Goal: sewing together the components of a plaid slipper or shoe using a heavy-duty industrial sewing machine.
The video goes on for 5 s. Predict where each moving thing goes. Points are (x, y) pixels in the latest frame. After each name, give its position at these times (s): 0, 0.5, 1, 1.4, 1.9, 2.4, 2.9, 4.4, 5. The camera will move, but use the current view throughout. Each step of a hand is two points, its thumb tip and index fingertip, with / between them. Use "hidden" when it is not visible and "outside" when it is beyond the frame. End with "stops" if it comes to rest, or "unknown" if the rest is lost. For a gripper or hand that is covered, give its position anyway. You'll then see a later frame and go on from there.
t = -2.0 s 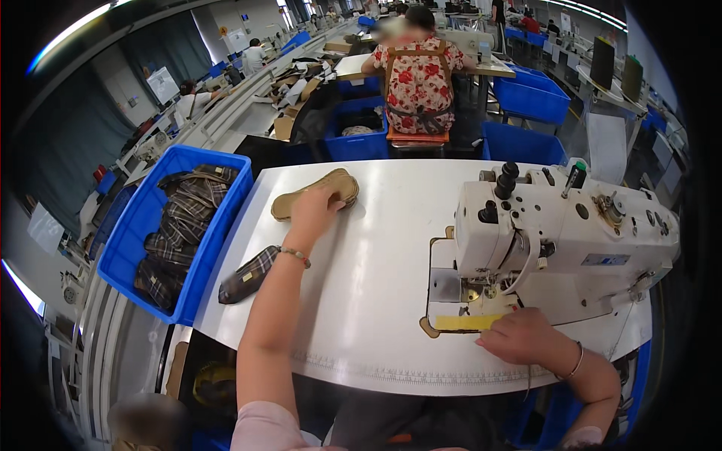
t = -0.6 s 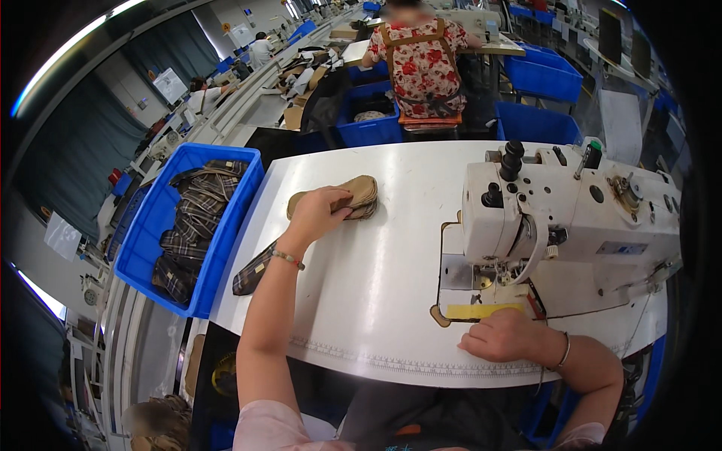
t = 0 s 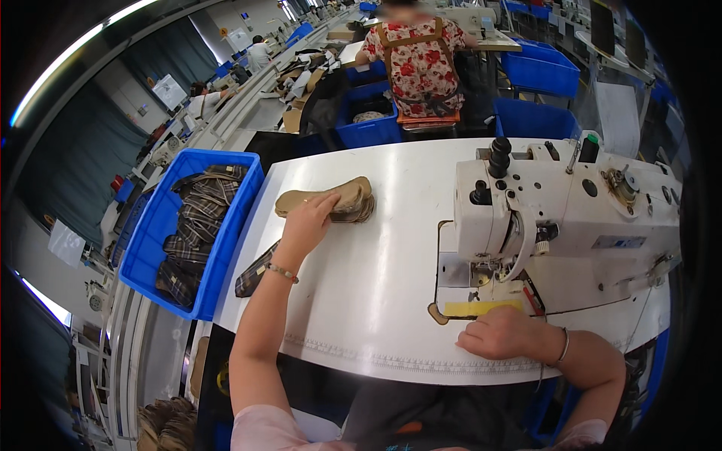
plaid fabric slipper upper: (255, 273) (255, 273) (255, 273) (255, 273) (255, 273) (255, 273) (339, 339) (427, 349) (426, 352)
tan slipper sole piece: (327, 196) (325, 194) (329, 189) (323, 189) (417, 308) (407, 296) (410, 295) stops
left hand: (325, 213)/(331, 189) (339, 212)/(340, 194) (342, 202)/(339, 199) (334, 197)/(330, 196) (405, 299)/(403, 290) (294, 269)/(288, 269) (339, 308)/(339, 305) (447, 331)/(444, 331) (448, 336)/(444, 337)
right hand: (471, 340)/(475, 341) (470, 341)/(473, 341) (471, 341)/(473, 340) (471, 340)/(473, 340) (459, 355)/(451, 319) (455, 348)/(447, 307) (455, 338)/(455, 312) (451, 351)/(459, 355) (445, 355)/(461, 363)

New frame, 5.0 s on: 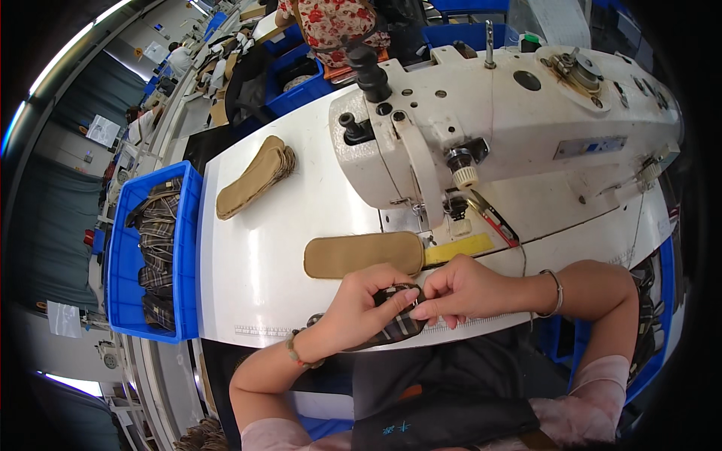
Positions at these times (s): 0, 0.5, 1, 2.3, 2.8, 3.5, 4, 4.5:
plaid fabric slipper upper: (384, 320) (362, 281) (365, 262) (361, 261) (364, 259) (364, 261) (366, 251) (357, 230)
tan slipper sole piece: (363, 254) (393, 243) (355, 241) (333, 240) (333, 241) (333, 245) hidden hidden
left hand: (413, 292)/(410, 293) (404, 258)/(405, 251) (410, 245)/(411, 236) (416, 246)/(412, 238) (416, 242)/(414, 240) (416, 239)/(408, 232) (404, 214)/(404, 202) (408, 205)/(414, 193)
right hand: (414, 314)/(437, 317) (419, 287)/(429, 274) (438, 282)/(423, 265) (436, 281)/(429, 269) (445, 284)/(430, 267) (442, 286)/(428, 265) (440, 269)/(422, 242) (445, 256)/(424, 230)

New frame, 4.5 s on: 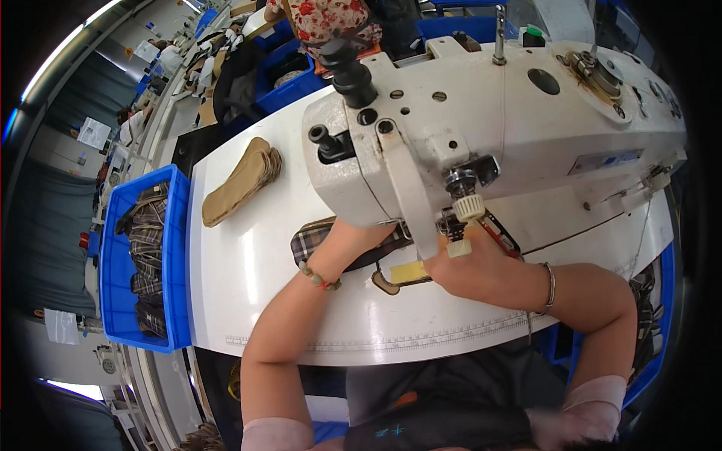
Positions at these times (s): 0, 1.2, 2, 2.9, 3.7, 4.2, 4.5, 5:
plaid fabric slipper upper: (344, 246) (341, 250) (335, 239) (331, 246) (332, 248) (356, 277) (361, 287) (369, 291)
left hand: (401, 210)/(408, 197) (398, 209)/(405, 198) (391, 242)/(406, 223) (407, 240)/(409, 226) (399, 237)/(398, 225) (402, 227)/(385, 228) (402, 226)/(387, 225) (393, 226)/(383, 212)
right hand: (441, 263)/(419, 236) (442, 257)/(422, 235) (432, 237)/(423, 228) (435, 245)/(420, 229) (439, 262)/(438, 256) (440, 264)/(446, 262) (439, 262)/(444, 259) (430, 299)/(425, 291)

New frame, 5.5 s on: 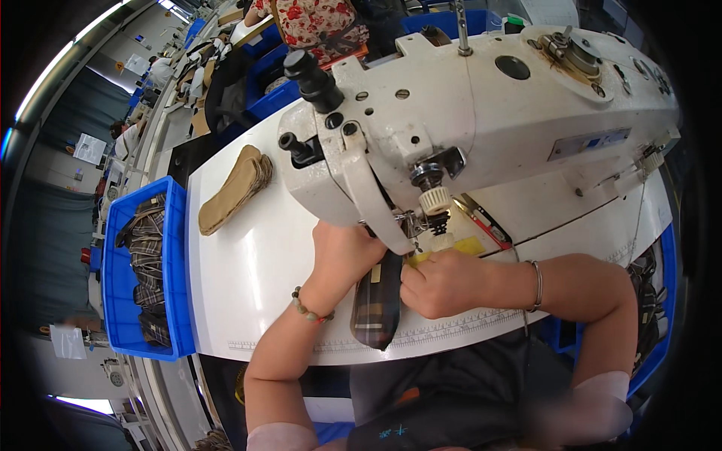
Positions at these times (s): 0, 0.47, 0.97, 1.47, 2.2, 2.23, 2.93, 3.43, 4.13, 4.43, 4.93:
plaid fabric slipper upper: (378, 293) (389, 294) (395, 297) (398, 287) (398, 279) (397, 279) (381, 256) (378, 249) (392, 243) (397, 241) (396, 239)
left hand: (393, 226)/(376, 217) (380, 265)/(403, 240) (390, 270)/(404, 251) (383, 263)/(403, 239) (385, 287)/(406, 266) (385, 286)/(406, 265) (388, 299)/(404, 264) (396, 296)/(412, 269) (391, 257)/(395, 233) (399, 258)/(394, 229) (377, 243)/(385, 224)
right hand: (419, 294)/(420, 282) (422, 300)/(421, 283) (425, 299)/(426, 286) (423, 281)/(428, 272) (429, 315)/(430, 298) (429, 313)/(431, 296) (430, 293)/(428, 274) (430, 306)/(430, 294) (426, 276)/(422, 264) (420, 243)/(412, 235) (428, 239)/(414, 230)

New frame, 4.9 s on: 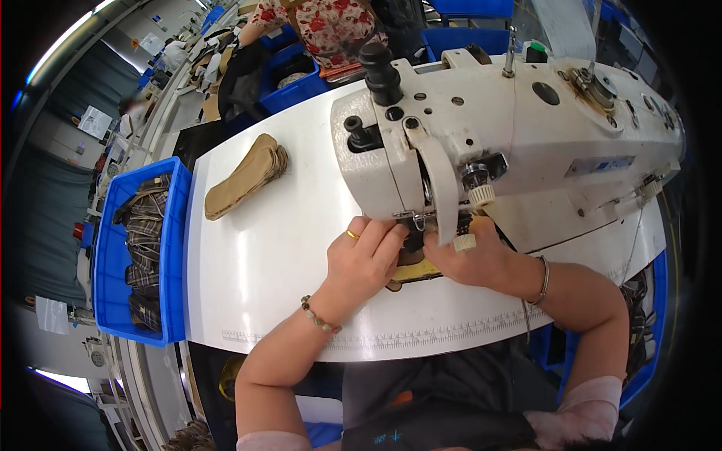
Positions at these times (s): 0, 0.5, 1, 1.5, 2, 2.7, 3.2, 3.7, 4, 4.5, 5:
plaid fabric slipper upper: (408, 241) (404, 233) (404, 234) (404, 247) (399, 256) (399, 248) (400, 237) (397, 236) (394, 235) (404, 238) (405, 238)
left hand: (390, 244)/(402, 225) (393, 246)/(405, 227) (395, 250)/(401, 233) (411, 265)/(415, 240) (405, 260)/(410, 243) (405, 245)/(407, 233) (407, 229)/(407, 213) (412, 234)/(412, 221) (408, 239)/(411, 226) stops
right hand: (437, 245)/(425, 235) (438, 245)/(431, 238) (437, 249)/(429, 239) (441, 267)/(447, 268) (439, 287)/(425, 264) (435, 273)/(433, 264) (432, 248)/(422, 240) (421, 239)/(423, 226) (426, 242)/(431, 231) (442, 260)/(420, 242) (439, 253)/(427, 241)

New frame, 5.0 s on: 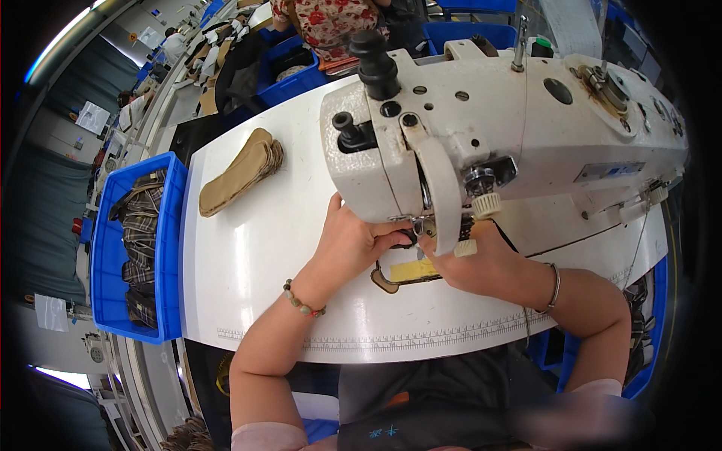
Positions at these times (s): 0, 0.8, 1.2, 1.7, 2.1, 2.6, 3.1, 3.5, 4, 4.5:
plaid fabric slipper upper: (403, 237) (401, 240) (398, 241) (398, 240) (399, 238) (400, 238) (394, 228) (392, 227) (377, 229) (361, 227)
left hand: (405, 243)/(407, 227) (404, 249)/(404, 229) (410, 244)/(406, 224) (413, 238)/(409, 224) (413, 228)/(411, 219) (409, 247)/(406, 229) (406, 233)/(402, 208) (409, 231)/(403, 204) (392, 229)/(397, 209) (389, 220)/(387, 206)
right hand: (437, 252)/(425, 240) (444, 258)/(453, 256) (433, 251)/(435, 245) (428, 244)/(419, 235) (426, 235)/(422, 230) (437, 254)/(438, 252) (438, 261)/(442, 258) (438, 256)/(434, 250) (440, 261)/(449, 259) (431, 260)/(429, 251)

